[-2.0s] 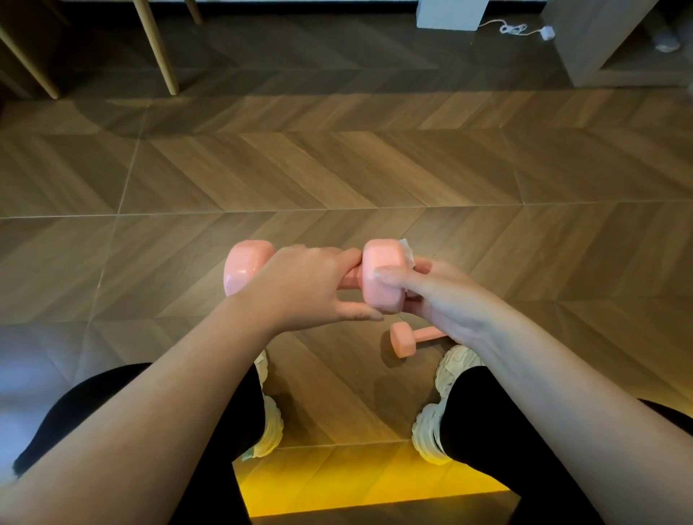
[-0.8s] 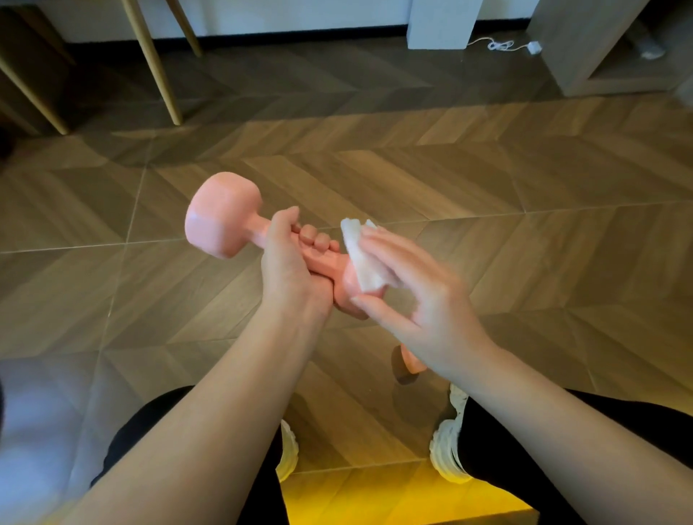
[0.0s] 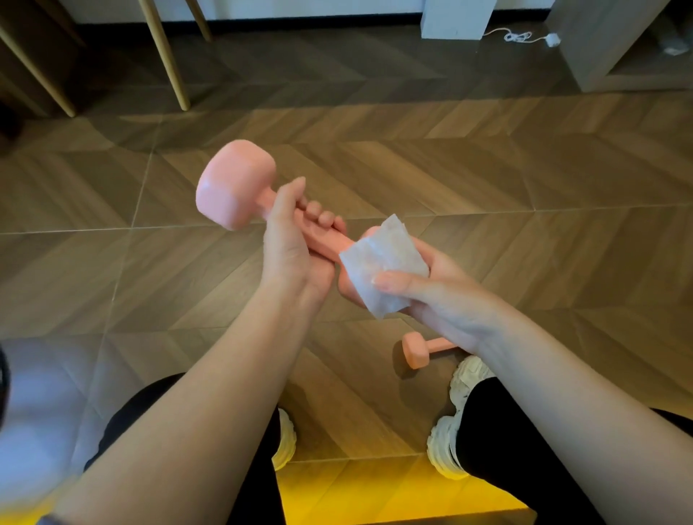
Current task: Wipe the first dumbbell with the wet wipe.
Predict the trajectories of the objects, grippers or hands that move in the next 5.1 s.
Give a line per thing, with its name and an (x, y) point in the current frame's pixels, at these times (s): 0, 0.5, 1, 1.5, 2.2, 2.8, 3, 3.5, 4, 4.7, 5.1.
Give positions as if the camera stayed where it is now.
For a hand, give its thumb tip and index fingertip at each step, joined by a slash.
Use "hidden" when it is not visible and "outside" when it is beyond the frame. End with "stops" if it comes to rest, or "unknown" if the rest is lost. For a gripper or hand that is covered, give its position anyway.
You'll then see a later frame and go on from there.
pink dumbbell: (306, 227) (304, 239) (305, 242) (307, 243) (303, 246) (301, 250) (306, 244) (304, 243) (302, 248) (298, 244) (304, 247)
white wet wipe: (384, 265) (376, 262) (378, 260) (387, 267) (372, 278) (362, 283) (387, 264) (384, 266) (378, 272) (372, 281) (368, 298)
left hand: (307, 179)/(302, 203) (306, 195)/(296, 219) (304, 201)/(294, 222) (304, 198)/(295, 222) (303, 203)/(293, 228) (296, 202)/(291, 230) (301, 196)/(296, 224) (297, 194)/(292, 223) (296, 199)/(289, 227) stops
right hand: (372, 284)/(361, 242) (360, 263)/(357, 250) (366, 249)/(357, 245) (377, 259)/(361, 253) (359, 283)/(350, 262) (342, 294)/(365, 252) (380, 252)/(365, 247) (378, 255)/(363, 248) (370, 271)/(363, 247) (356, 280)/(357, 248) (356, 312)/(365, 252)

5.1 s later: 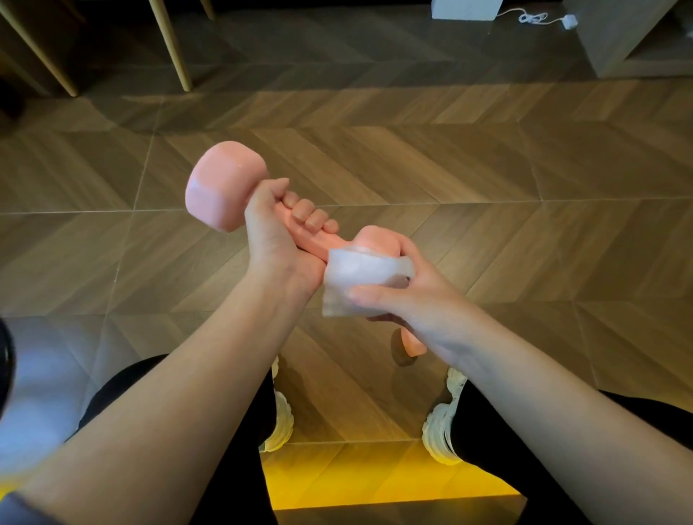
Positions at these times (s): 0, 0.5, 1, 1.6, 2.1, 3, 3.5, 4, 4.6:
white wet wipe: (363, 281) (385, 250) (380, 265) (371, 272) (376, 259) (370, 266) (369, 268) (364, 269) (383, 260)
left hand: (292, 182)/(287, 207) (297, 181)/(289, 207) (308, 182)/(297, 209) (296, 184)/(291, 209) (297, 187)/(287, 211) (304, 189)/(291, 210) stops
right hand: (350, 295)/(361, 235) (377, 229)/(362, 231) (359, 256)/(352, 243) (355, 277)/(344, 252) (372, 243)/(358, 238) (356, 253)/(358, 238) (352, 267)/(370, 227) (342, 261)/(351, 246) (372, 249)/(352, 246)

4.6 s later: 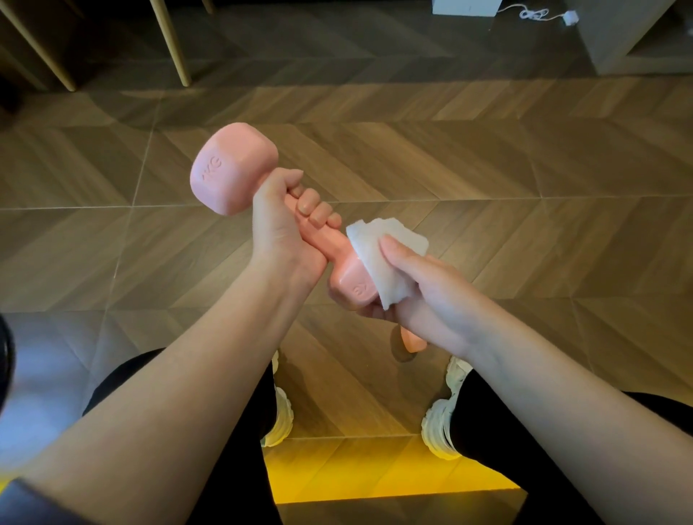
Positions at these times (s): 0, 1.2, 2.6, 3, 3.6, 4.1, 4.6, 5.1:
pink dumbbell: (303, 222) (303, 227) (310, 235) (300, 231) (304, 233) (307, 236) (314, 232) (315, 230)
white wet wipe: (384, 254) (367, 269) (366, 274) (365, 271) (361, 275) (371, 276) (388, 270) (382, 259)
left hand: (304, 179)/(292, 197) (306, 182)/(292, 202) (310, 189)/(304, 211) (293, 182)/(288, 203) (300, 187)/(295, 210) (302, 186)/(298, 208) (312, 183)/(306, 207) (313, 183)/(307, 206)
right hand: (374, 242)/(353, 241) (359, 262)/(354, 243) (344, 264)/(363, 237) (354, 272)/(356, 230) (347, 278)/(357, 233) (359, 285)/(353, 238) (382, 263)/(360, 240) (373, 242)/(348, 262)

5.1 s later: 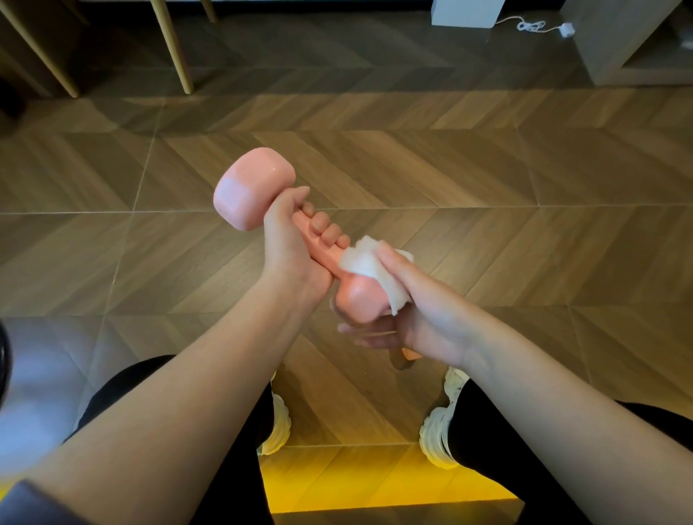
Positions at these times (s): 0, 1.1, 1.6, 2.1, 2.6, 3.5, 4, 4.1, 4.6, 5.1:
white wet wipe: (379, 268) (363, 285) (361, 284) (368, 281) (373, 276) (390, 265) (373, 281) (370, 281) (370, 272) (365, 283)
right hand: (371, 251)/(345, 271) (349, 279)/(356, 252) (346, 292)/(355, 248) (358, 282)/(355, 249) (360, 271)/(363, 247) (379, 259)/(366, 247) (358, 291)/(360, 253) (362, 296)/(359, 250) (360, 257)/(358, 244) (354, 284)/(355, 253)

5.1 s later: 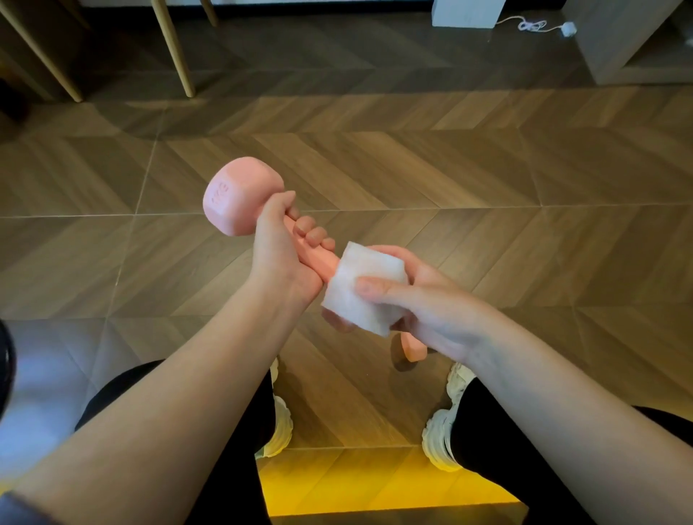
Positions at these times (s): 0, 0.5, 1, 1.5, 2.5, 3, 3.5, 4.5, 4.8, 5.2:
white wet wipe: (365, 286) (374, 280) (379, 281) (374, 282) (371, 292) (367, 281) (368, 279) (372, 273) (363, 294) (369, 282)
left hand: (300, 195)/(293, 218) (302, 192)/(295, 216) (309, 201)/(302, 225) (313, 196)/(306, 221) (326, 208)/(315, 221) (310, 204)/(300, 216) (317, 208)/(306, 223) (306, 197)/(295, 217) (312, 204)/(301, 222) (313, 202)/(302, 219)
right hand: (353, 287)/(354, 256) (361, 275)/(344, 276) (374, 266)/(358, 264) (365, 270)/(363, 252) (354, 296)/(370, 259) (364, 286)/(356, 254) (357, 266)/(354, 260) (367, 260)/(342, 274) (341, 300)/(353, 268) (362, 267)/(358, 265)

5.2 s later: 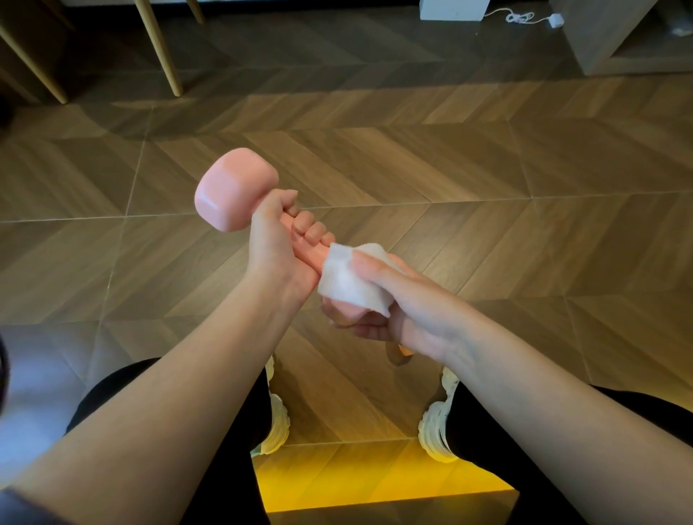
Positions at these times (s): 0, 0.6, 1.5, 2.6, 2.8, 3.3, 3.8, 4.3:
pink dumbbell: (298, 240) (300, 240) (297, 240) (295, 236) (296, 236) (295, 239) (283, 234) (288, 232)
white wet wipe: (356, 276) (356, 286) (367, 269) (355, 266) (358, 252) (356, 259) (347, 271) (358, 265)
left hand: (299, 198)/(288, 215) (304, 199)/(291, 219) (293, 188)/(285, 212) (285, 185)/(281, 210) (290, 181)/(285, 208) (293, 189)/(285, 213) (275, 185)/(268, 209) (283, 183)/(274, 206)
right hand: (348, 261)/(346, 260) (334, 277)/(344, 264) (362, 245)/(347, 261) (346, 262)/(337, 249) (358, 243)/(336, 259) (348, 251)/(344, 243) (350, 282)/(339, 237) (358, 255)/(342, 237)

